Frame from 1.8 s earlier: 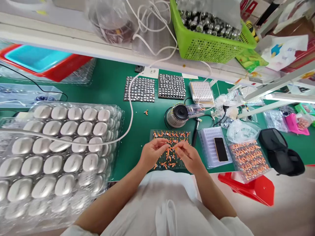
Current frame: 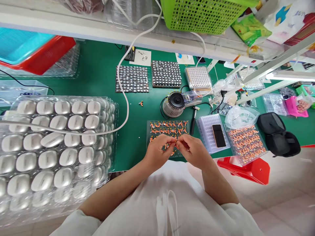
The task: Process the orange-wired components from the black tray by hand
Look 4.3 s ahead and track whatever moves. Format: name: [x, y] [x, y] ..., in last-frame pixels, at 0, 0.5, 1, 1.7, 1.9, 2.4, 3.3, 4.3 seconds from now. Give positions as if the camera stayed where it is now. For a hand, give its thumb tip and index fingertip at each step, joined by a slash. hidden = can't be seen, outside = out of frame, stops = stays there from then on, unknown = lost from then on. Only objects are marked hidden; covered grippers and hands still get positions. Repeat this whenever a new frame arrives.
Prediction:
orange-wired component: [176, 143] [175, 144] [174, 145] [174, 144] [175, 143] [173, 145] [177, 157] [189, 155]
left hand: [174, 143]/[177, 142] [171, 144]/[175, 142] [174, 144]/[170, 140] [171, 145]/[172, 143] [172, 146]/[173, 143] [173, 144]/[172, 145] [181, 152]/[182, 152] [180, 151]/[180, 153]
right hand: [179, 143]/[179, 147] [176, 142]/[179, 133] [178, 145]/[177, 143] [176, 145]/[176, 143] [177, 144]/[176, 143] [177, 145]/[175, 143] [179, 153]/[179, 148] [189, 154]/[187, 157]

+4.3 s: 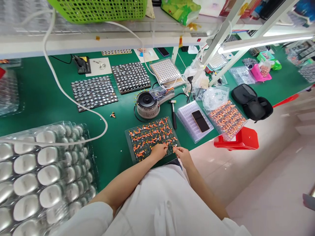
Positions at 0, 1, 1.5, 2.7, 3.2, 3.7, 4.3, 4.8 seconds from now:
orange-wired component: [166, 146] [147, 152] [119, 148] [120, 148] [137, 156] stops
small piece of amber tape: hidden hidden hidden [123, 149] [138, 153] hidden hidden hidden
left hand: [167, 148]/[168, 150] [144, 148]/[146, 146] [116, 146]/[120, 143] [115, 145]/[119, 142] [135, 153]/[137, 149] stops
right hand: [174, 148]/[174, 152] [147, 149]/[153, 154] [138, 121]/[137, 118] [125, 145]/[124, 146] [140, 153]/[142, 152] [139, 152]/[142, 152] [138, 149]/[140, 149] [139, 151]/[143, 151]

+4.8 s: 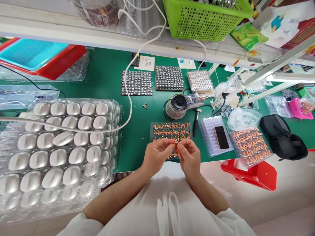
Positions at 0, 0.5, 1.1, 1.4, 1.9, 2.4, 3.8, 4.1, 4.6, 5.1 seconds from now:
orange-wired component: [178, 149] [177, 149] [177, 150] [175, 150] [176, 152] [176, 151] [188, 148] [191, 156] hidden hidden
orange-wired component: hidden hidden hidden hidden hidden hidden hidden hidden [193, 152] [185, 158]
left hand: [175, 145]/[175, 143] [174, 145]/[175, 144] [174, 150]/[176, 144] [173, 149]/[174, 145] [172, 150]/[172, 145] [173, 152]/[176, 149] [183, 151]/[183, 153] [186, 154]/[185, 157] [191, 154]/[193, 151] [184, 158]/[185, 154]
right hand: [180, 145]/[181, 146] [179, 145]/[180, 146] [178, 144]/[179, 145] [177, 144]/[179, 137] [178, 149]/[178, 149] [179, 148]/[178, 148] [190, 150]/[192, 146] [192, 157]/[193, 156] [197, 156]/[194, 158] [187, 159]/[188, 164]

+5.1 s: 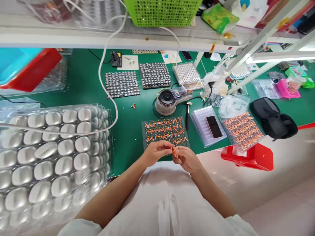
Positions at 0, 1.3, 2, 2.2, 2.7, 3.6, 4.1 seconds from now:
orange-wired component: [174, 151] [143, 140] [144, 134] [154, 135] [165, 149] [161, 147] [161, 142]
small piece of amber tape: hidden hidden [153, 113] [161, 134] [165, 147] hidden hidden
left hand: [172, 152]/[174, 147] [145, 142]/[144, 142] [142, 131]/[145, 131] [152, 133]/[153, 130] [162, 147]/[165, 143] [157, 146]/[162, 143] [159, 146]/[161, 141]
right hand: [175, 152]/[177, 156] [155, 96]/[152, 96] [152, 111]/[153, 114] [163, 132]/[162, 132] [165, 146]/[167, 147] [161, 142]/[164, 144] [161, 139]/[163, 136]

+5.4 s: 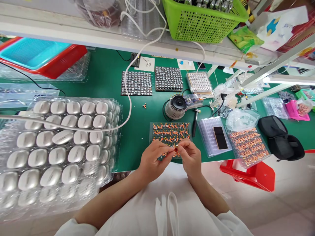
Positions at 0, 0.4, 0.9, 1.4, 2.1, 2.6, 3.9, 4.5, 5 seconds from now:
orange-wired component: [176, 150] [174, 150] [170, 156] [171, 160] [184, 161] [189, 154] hidden hidden hidden
orange-wired component: [145, 106] [145, 106] [145, 106] [145, 106] [145, 106] [145, 106] [144, 105] [164, 133] [168, 146]
left hand: [173, 153]/[174, 151] [173, 151]/[174, 150] [171, 155]/[169, 158] [174, 156]/[176, 157] [186, 160]/[185, 159] [178, 153]/[177, 152] [147, 104]/[145, 105] [164, 130]/[161, 132] [168, 140]/[165, 142]
right hand: [179, 146]/[179, 148] [177, 148]/[176, 149] [171, 157]/[171, 150] [173, 157]/[172, 147] [184, 160]/[182, 158] [190, 156]/[191, 152] [177, 143]/[175, 141] [165, 140]/[167, 132] [170, 147]/[169, 144]

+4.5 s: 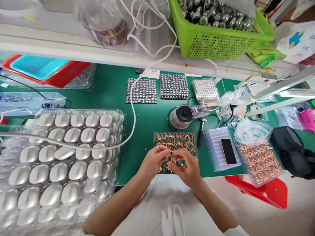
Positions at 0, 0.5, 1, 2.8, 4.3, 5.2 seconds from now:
orange-wired component: [170, 152] [174, 169] [178, 160] [149, 147] [181, 175] [175, 172]
small piece of amber tape: hidden hidden hidden hidden [192, 169] [187, 175]
left hand: [169, 151]/[167, 151] [175, 165]/[171, 165] [173, 160]/[174, 158] [148, 146]/[150, 145] [176, 175]/[179, 167] [172, 172]/[173, 163]
right hand: [171, 162]/[173, 154] [176, 172]/[175, 169] [183, 161]/[183, 159] [174, 108]/[174, 109] [193, 175]/[198, 167] [187, 180]/[193, 171]

